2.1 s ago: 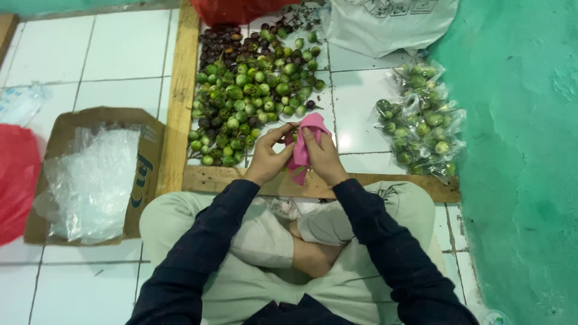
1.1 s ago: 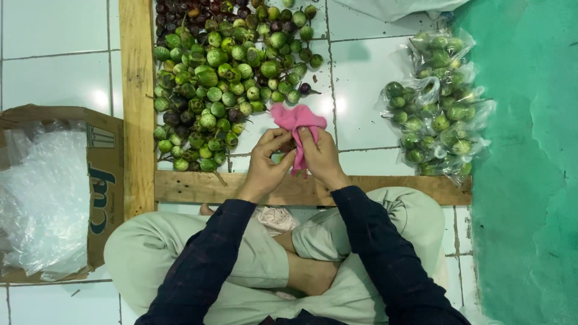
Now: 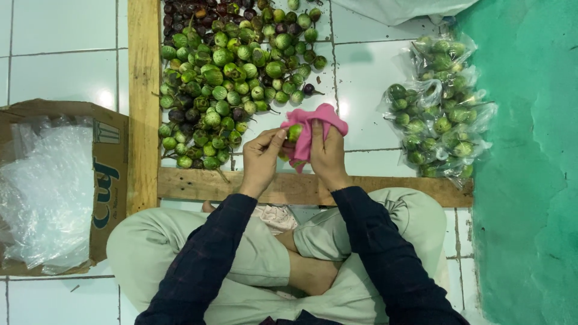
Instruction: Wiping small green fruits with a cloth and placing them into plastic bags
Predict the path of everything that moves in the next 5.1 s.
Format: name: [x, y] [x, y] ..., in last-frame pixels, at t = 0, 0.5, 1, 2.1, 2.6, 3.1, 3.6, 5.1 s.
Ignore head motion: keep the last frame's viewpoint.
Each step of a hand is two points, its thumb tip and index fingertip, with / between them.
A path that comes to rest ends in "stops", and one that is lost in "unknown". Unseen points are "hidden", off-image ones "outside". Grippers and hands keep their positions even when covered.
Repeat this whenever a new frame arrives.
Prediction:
pink cloth with yellow trim: [312, 126] [305, 129] [296, 129] [305, 127] [304, 129] [306, 131] [303, 129] [294, 125]
left hand: [284, 132]/[290, 134] [288, 135]/[290, 140] [284, 137]/[285, 143] [285, 133]/[288, 145] [284, 136]/[285, 143] [287, 138]/[288, 142] [287, 139]/[288, 141] [283, 135]/[281, 135]
right hand: [315, 118]/[306, 134] [312, 123]/[303, 140] [300, 133]/[293, 144] [315, 122]/[301, 135] [312, 118]/[302, 137] [311, 121]/[303, 142] [297, 125]/[300, 145] [296, 135]/[288, 129]

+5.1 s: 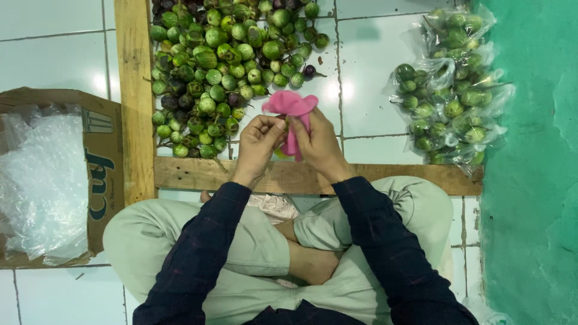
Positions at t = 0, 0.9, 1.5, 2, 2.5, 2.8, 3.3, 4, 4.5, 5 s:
pink cloth with yellow trim: [293, 111] [308, 108] [318, 107] [319, 106] [311, 111] [301, 119] [299, 119] [305, 112] [328, 103] [329, 105]
round striped green fruit: hidden [288, 124] [300, 147] [307, 167] [310, 169] [310, 174] [309, 174] [279, 139] [257, 113] [257, 113]
left hand: [281, 122]/[279, 122] [284, 125]/[288, 113] [305, 152]/[299, 133] [304, 177]/[302, 158] [315, 177]/[308, 166] [316, 181]/[305, 172] [302, 178]/[299, 178] [295, 136]/[296, 127] [289, 145]/[278, 123] [306, 150]/[306, 125]
right hand: [294, 122]/[286, 116] [292, 116]/[293, 133] [304, 104]/[307, 119] [308, 102]/[306, 114] [293, 115]/[297, 124] [289, 129]/[301, 135] [287, 131]/[299, 137] [296, 117]/[300, 125] [325, 102]/[326, 101] [343, 92]/[334, 93]

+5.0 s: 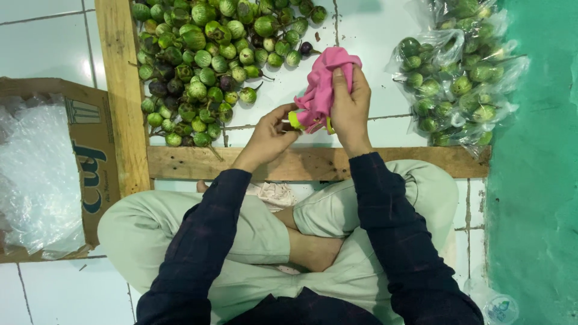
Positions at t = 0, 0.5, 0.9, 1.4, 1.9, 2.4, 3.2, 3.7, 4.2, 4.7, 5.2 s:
pink cloth with yellow trim: [323, 83] [320, 83] [317, 83] [319, 89] [318, 92] [312, 87] [293, 76] [318, 106] [281, 115] [272, 100] [293, 99]
round striped green fruit: [247, 95] [262, 101] [273, 106] [296, 161] stops
oval green fruit with curled stem: hidden hidden hidden hidden hidden hidden hidden [258, 116] [268, 114] [277, 113] [285, 112]
left hand: [301, 132]/[301, 106] [265, 108]/[260, 84] [279, 112]/[273, 101] [300, 159]/[296, 152] [298, 160]/[288, 151] [227, 64]/[218, 50] [278, 84]/[278, 75] [252, 117]/[253, 98] [270, 116]/[276, 112] [265, 104]/[274, 114] [287, 120]/[289, 108]
right hand: [338, 68]/[329, 70] [321, 76]/[320, 84] [318, 75]/[318, 85] [318, 85]/[319, 90] [317, 88]/[317, 90] [306, 91]/[308, 95] [277, 102]/[288, 73] [322, 84]/[306, 100] [273, 112]/[274, 114] [264, 122]/[269, 111] [295, 90]/[293, 112]

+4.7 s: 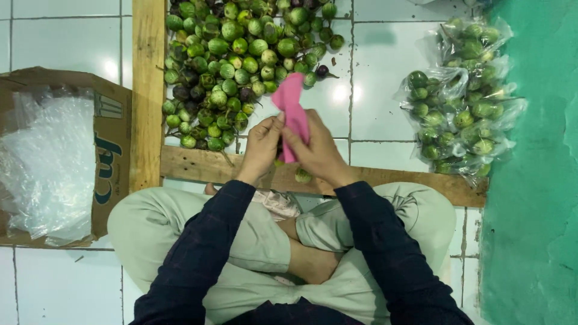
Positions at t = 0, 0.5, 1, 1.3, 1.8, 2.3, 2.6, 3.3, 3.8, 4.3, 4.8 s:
pink cloth with yellow trim: [292, 113] [312, 114] [306, 119] [314, 117] [315, 120] [306, 116] [304, 118] [300, 110] [305, 116] [304, 108] [309, 114]
left hand: [282, 117]/[289, 127] [302, 133]/[304, 123] [308, 140]/[302, 123] [299, 130]/[299, 112] [300, 133]/[299, 116] [296, 136]/[299, 125] [297, 139]/[301, 128] [295, 130]/[293, 112] [297, 131]/[291, 110] [296, 129]/[291, 105] [293, 128]/[291, 114]
right hand: [282, 133]/[287, 123] [315, 106]/[310, 126] [306, 111]/[307, 135] [324, 101]/[316, 127] [318, 105]/[312, 128] [296, 123]/[305, 132] [295, 128]/[303, 134] [292, 122]/[295, 117] [289, 118]/[291, 115] [301, 113]/[294, 114] [304, 113]/[307, 119]

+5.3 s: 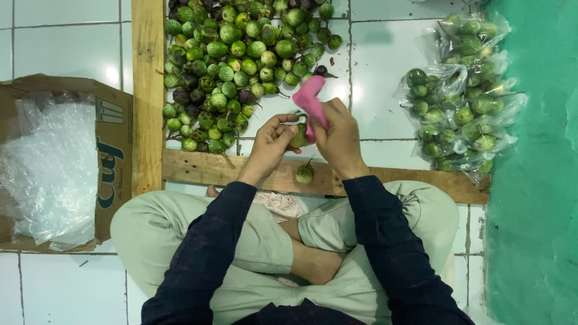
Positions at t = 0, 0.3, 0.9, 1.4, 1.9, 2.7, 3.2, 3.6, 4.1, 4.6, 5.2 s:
pink cloth with yellow trim: [312, 101] [297, 112] [295, 108] [305, 119] [301, 115] [309, 120] [301, 124] [302, 132] stops
oval green fruit with curled stem: [299, 135] [298, 133] [296, 127] [294, 122] [292, 121] [294, 121] [287, 132] [287, 129] [287, 127] [287, 124] [288, 138]
left hand: [295, 128]/[297, 119] [290, 125]/[291, 119] [276, 116]/[279, 110] [285, 121]/[291, 116] [296, 128]/[292, 116] [299, 127]/[295, 113] [290, 129]/[289, 108] [288, 126]/[287, 101] [293, 130]/[288, 100] [290, 128]/[289, 121] [292, 141]/[292, 129]
right hand: [311, 115]/[310, 123] [284, 131]/[289, 124] [290, 128]/[289, 106] [314, 110]/[301, 132] [305, 113]/[302, 131] [306, 113]/[303, 123] [301, 135]/[300, 140] [303, 131]/[305, 139] [304, 136]/[305, 141] [297, 124]/[302, 128] [297, 141]/[304, 140]

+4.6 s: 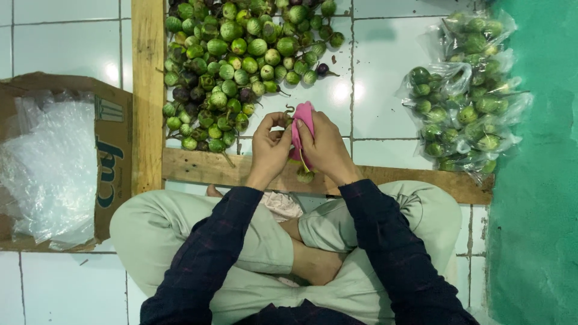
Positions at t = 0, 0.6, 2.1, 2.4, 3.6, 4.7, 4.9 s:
pink cloth with yellow trim: [302, 128] [303, 131] [318, 117] [319, 125] [339, 129] [321, 103] [303, 120]
oval green fruit with curled stem: [288, 123] [288, 137] [304, 128] [297, 124] [288, 186] [288, 177] [288, 177]
left hand: [291, 126]/[290, 119] [293, 140]/[293, 127] [303, 132]/[309, 119] [301, 125]/[297, 119] [291, 165]/[274, 169] [288, 111]/[285, 87] [297, 140]/[291, 89]
right hand: [298, 122]/[303, 127] [298, 140]/[304, 139] [314, 127]/[314, 113] [319, 109]/[316, 109] [349, 112]/[350, 111] [322, 103]/[325, 91] [294, 127]/[299, 118]

